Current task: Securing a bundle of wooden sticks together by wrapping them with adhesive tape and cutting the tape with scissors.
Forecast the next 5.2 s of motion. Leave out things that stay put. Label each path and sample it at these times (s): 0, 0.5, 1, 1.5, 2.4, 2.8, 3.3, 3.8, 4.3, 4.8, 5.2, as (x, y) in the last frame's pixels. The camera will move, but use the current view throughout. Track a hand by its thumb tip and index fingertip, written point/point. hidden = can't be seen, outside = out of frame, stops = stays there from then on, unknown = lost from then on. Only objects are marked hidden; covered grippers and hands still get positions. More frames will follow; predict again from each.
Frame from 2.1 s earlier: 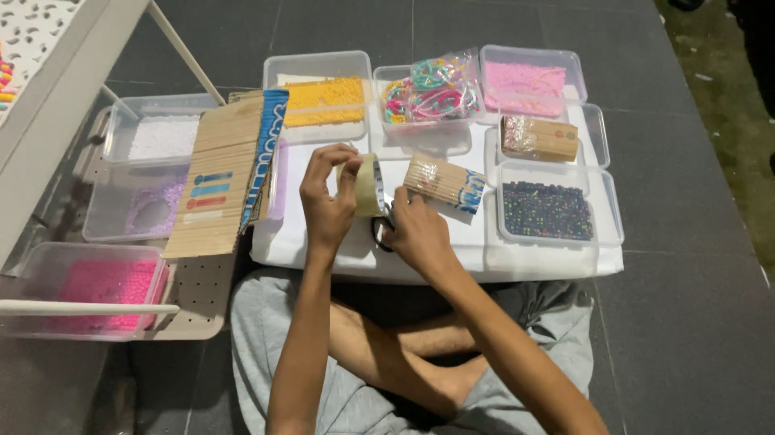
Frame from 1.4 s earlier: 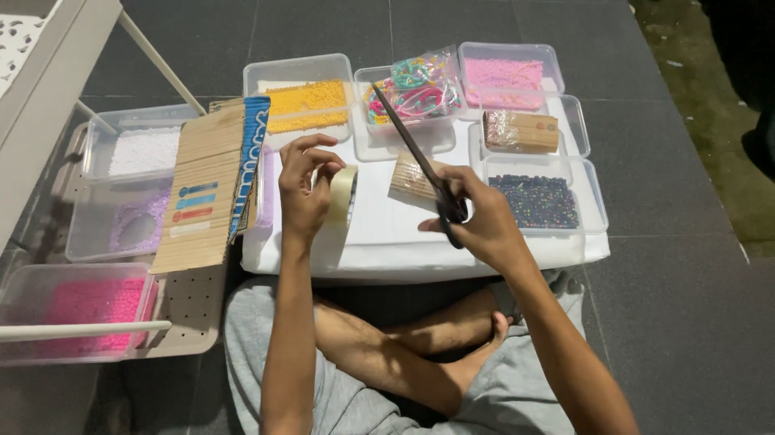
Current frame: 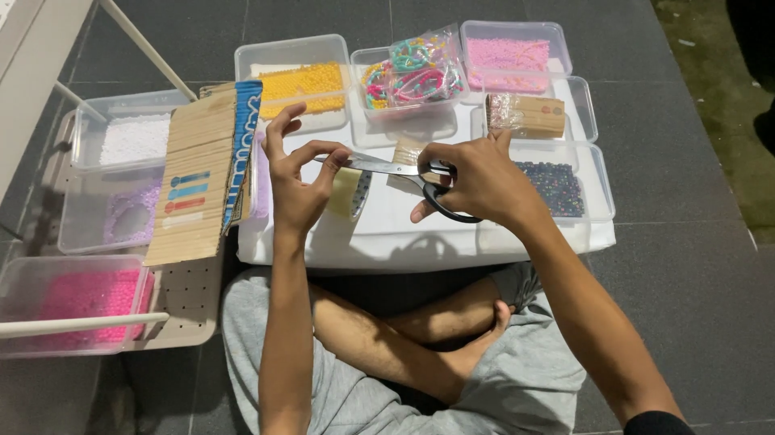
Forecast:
roll of clear tape: (349, 191) (353, 183) (345, 186) (343, 189) (355, 191) (351, 177) (318, 158) (304, 161) (308, 171) stops
black-handled scissors: (414, 173) (413, 168) (423, 172) (423, 172) (414, 174) (416, 169) (446, 154) (379, 195) (377, 207) (386, 189) (386, 189)
left hand: (349, 144)/(347, 148) (348, 142)/(350, 142) (346, 147)/(332, 147) (354, 154)/(347, 151) (364, 160)/(361, 160) (346, 160)/(279, 105) (330, 179)/(299, 115) (330, 194)/(345, 132) (365, 189)/(357, 148) (399, 187)/(408, 183) (415, 191)/(415, 174)
right hand: (410, 217)/(421, 171) (402, 226)/(427, 163) (422, 230)/(430, 165) (416, 229)/(426, 158) (401, 227)/(419, 172) (411, 197)/(417, 169) (410, 185)/(439, 170) (380, 216)/(392, 192) (380, 202)/(383, 195) (411, 177)/(410, 174) (424, 167)/(455, 152)

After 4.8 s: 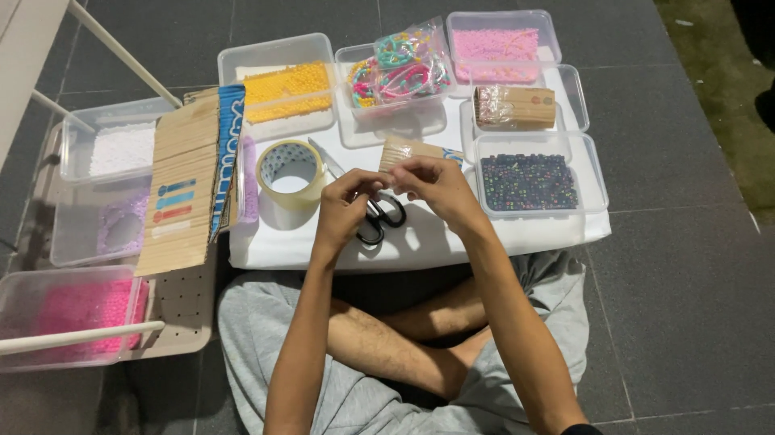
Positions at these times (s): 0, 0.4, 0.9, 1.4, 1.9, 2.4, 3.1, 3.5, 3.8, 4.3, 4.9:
taped wood-colored bundle with blue end: (419, 158) (419, 158) (419, 158) (409, 162) (412, 157) (404, 164) (398, 163) (401, 165) (402, 166) (406, 171) (404, 172)
left hand: (381, 185)/(389, 181) (397, 188)/(396, 171) (398, 189)/(373, 157) (395, 177)/(374, 144) (390, 172)/(379, 150) (375, 171)/(368, 145) (401, 180)/(368, 139) (406, 186)/(393, 162) (409, 187)/(406, 167) (410, 199)/(394, 155) (407, 200)/(399, 160)
right hand: (393, 175)/(392, 171) (404, 164)/(434, 147) (431, 136)/(448, 131) (407, 149)/(431, 124) (394, 164)/(404, 161) (415, 141)/(422, 142) (392, 157)/(403, 153) (398, 155)/(415, 142) (402, 156)/(407, 157) (413, 182)/(408, 155) (410, 185)/(416, 153)

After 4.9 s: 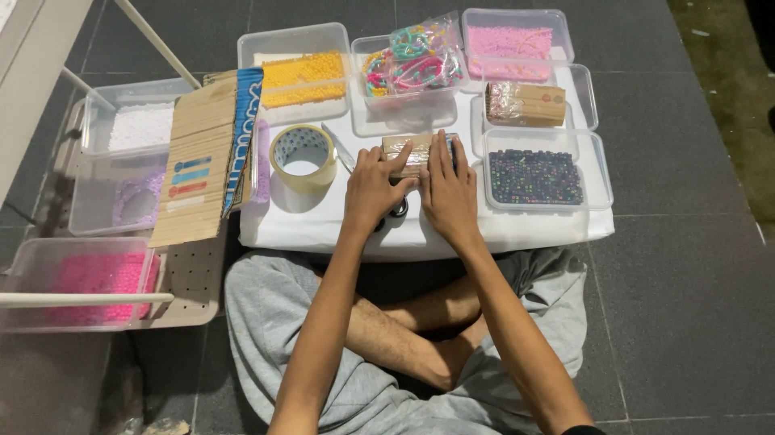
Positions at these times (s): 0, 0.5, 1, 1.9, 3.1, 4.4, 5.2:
roll of clear tape: (303, 156) (303, 156) (303, 156) (303, 156) (303, 156) (300, 144) (364, 150)
taped wood-colored bundle with blue end: (418, 155) (420, 150) (418, 151) (417, 154) (419, 161) (416, 147) (431, 144)
left hand: (417, 186)/(412, 146) (414, 180)/(409, 138) (416, 183)/(400, 135) (418, 184)/(400, 140) (417, 189)/(403, 146) (326, 164)/(318, 149) (379, 154)/(360, 122)
right hand: (422, 170)/(430, 139) (419, 170)/(426, 138) (419, 171)/(421, 137) (416, 171)/(417, 139) (418, 178)/(417, 147) (404, 168)/(423, 137) (373, 173)/(364, 161)

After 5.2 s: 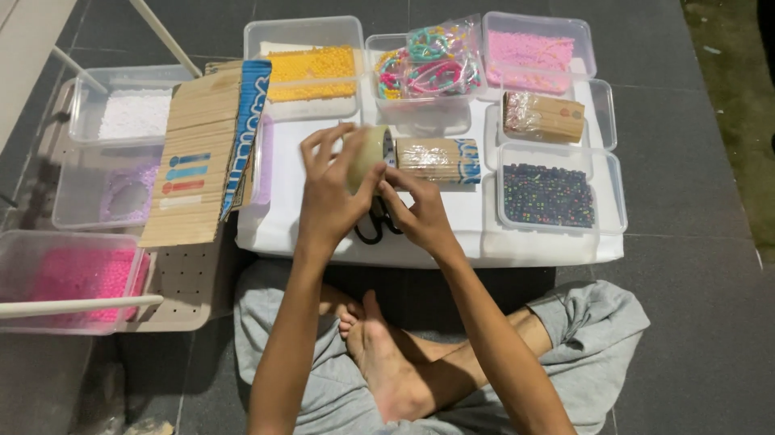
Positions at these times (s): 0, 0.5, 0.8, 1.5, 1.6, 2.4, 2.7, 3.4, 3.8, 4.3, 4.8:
roll of clear tape: (369, 157) (378, 167) (387, 160) (391, 159) (386, 154) (389, 159) (393, 161) (392, 164) (390, 157) stops
black-handled scissors: (375, 217) (375, 217) (375, 217) (375, 217) (375, 217) (375, 217) (375, 217) (375, 217) (377, 206) (378, 218) (459, 204)
left hand: (386, 165)/(369, 131) (394, 147)/(388, 149) (390, 142)/(390, 150) (396, 157)/(416, 137) (393, 163)/(400, 107) (389, 157)/(386, 159) (395, 164)/(388, 173) (404, 167)/(399, 151) (404, 142)/(400, 139) (394, 118)/(382, 120) (406, 129)/(392, 125)
right hand: (379, 184)/(370, 170) (388, 184)/(378, 193) (392, 177)/(386, 195) (401, 174)/(394, 199) (399, 173)/(393, 196) (374, 187)/(387, 194) (376, 186)/(387, 194) (384, 185)/(392, 193) (366, 219)/(399, 206) (379, 232)/(402, 216) (468, 259)/(493, 217)

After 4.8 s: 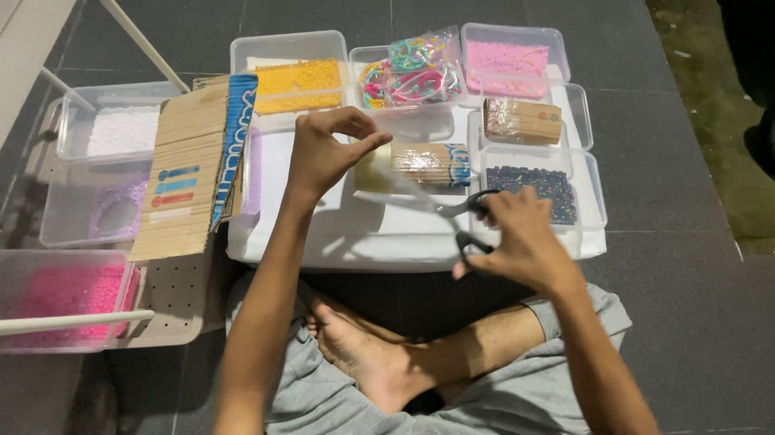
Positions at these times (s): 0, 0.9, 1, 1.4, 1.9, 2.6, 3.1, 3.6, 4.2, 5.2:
roll of clear tape: (373, 167) (370, 176) (369, 175) (365, 176) (374, 178) (356, 178) (363, 176) (361, 180) (351, 168) (294, 171)
black-handled scissors: (443, 210) (439, 169) (437, 167) (434, 168) (430, 172) (424, 164) (421, 167) (416, 170) (417, 141) (347, 173)
left hand: (391, 140)/(377, 136) (391, 153)/(374, 148) (390, 152)/(372, 146) (391, 147)/(373, 146) (383, 138)/(365, 147) (378, 146)/(363, 146) (383, 143)/(365, 147) (380, 145)/(359, 150) (369, 189)/(296, 113) (373, 194)/(375, 176)
right hand: (457, 264)/(480, 221) (448, 221)/(479, 185) (445, 216)/(479, 188) (433, 225)/(474, 176) (426, 229)/(476, 171) (429, 223)/(470, 180) (416, 214)/(465, 191) (415, 228)/(460, 186) (406, 181)/(447, 181) (396, 169)/(393, 146)

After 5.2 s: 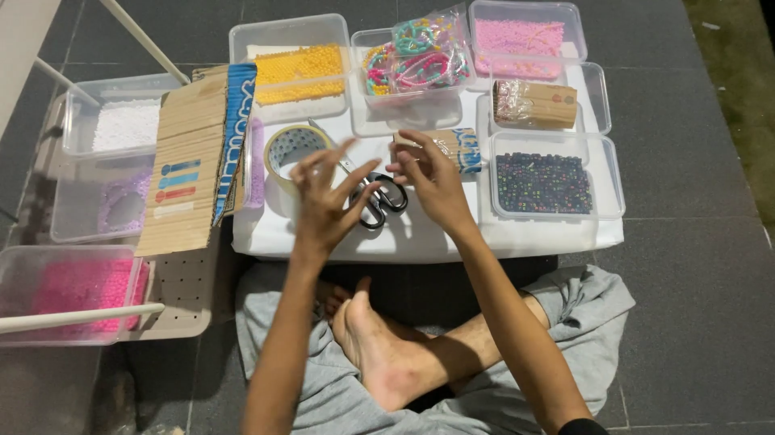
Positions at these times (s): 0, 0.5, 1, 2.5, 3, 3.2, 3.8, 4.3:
taped wood-colored bundle with blue end: (441, 150) (441, 150) (441, 150) (422, 149) (420, 150) (417, 148) (415, 152) (420, 154)
left hand: (379, 181)/(381, 162) (410, 166)/(407, 154) (433, 169)/(423, 133) (418, 175)/(413, 146) (415, 174)/(412, 145) (415, 174)/(410, 146) (414, 176)/(409, 149) (413, 184)/(397, 125)
right hand: (402, 154)/(400, 131) (422, 139)/(415, 136) (451, 137)/(445, 134) (431, 127)/(426, 119) (449, 121)/(443, 115) (431, 128)/(426, 121) (428, 132)/(425, 129) (425, 158)/(427, 135)

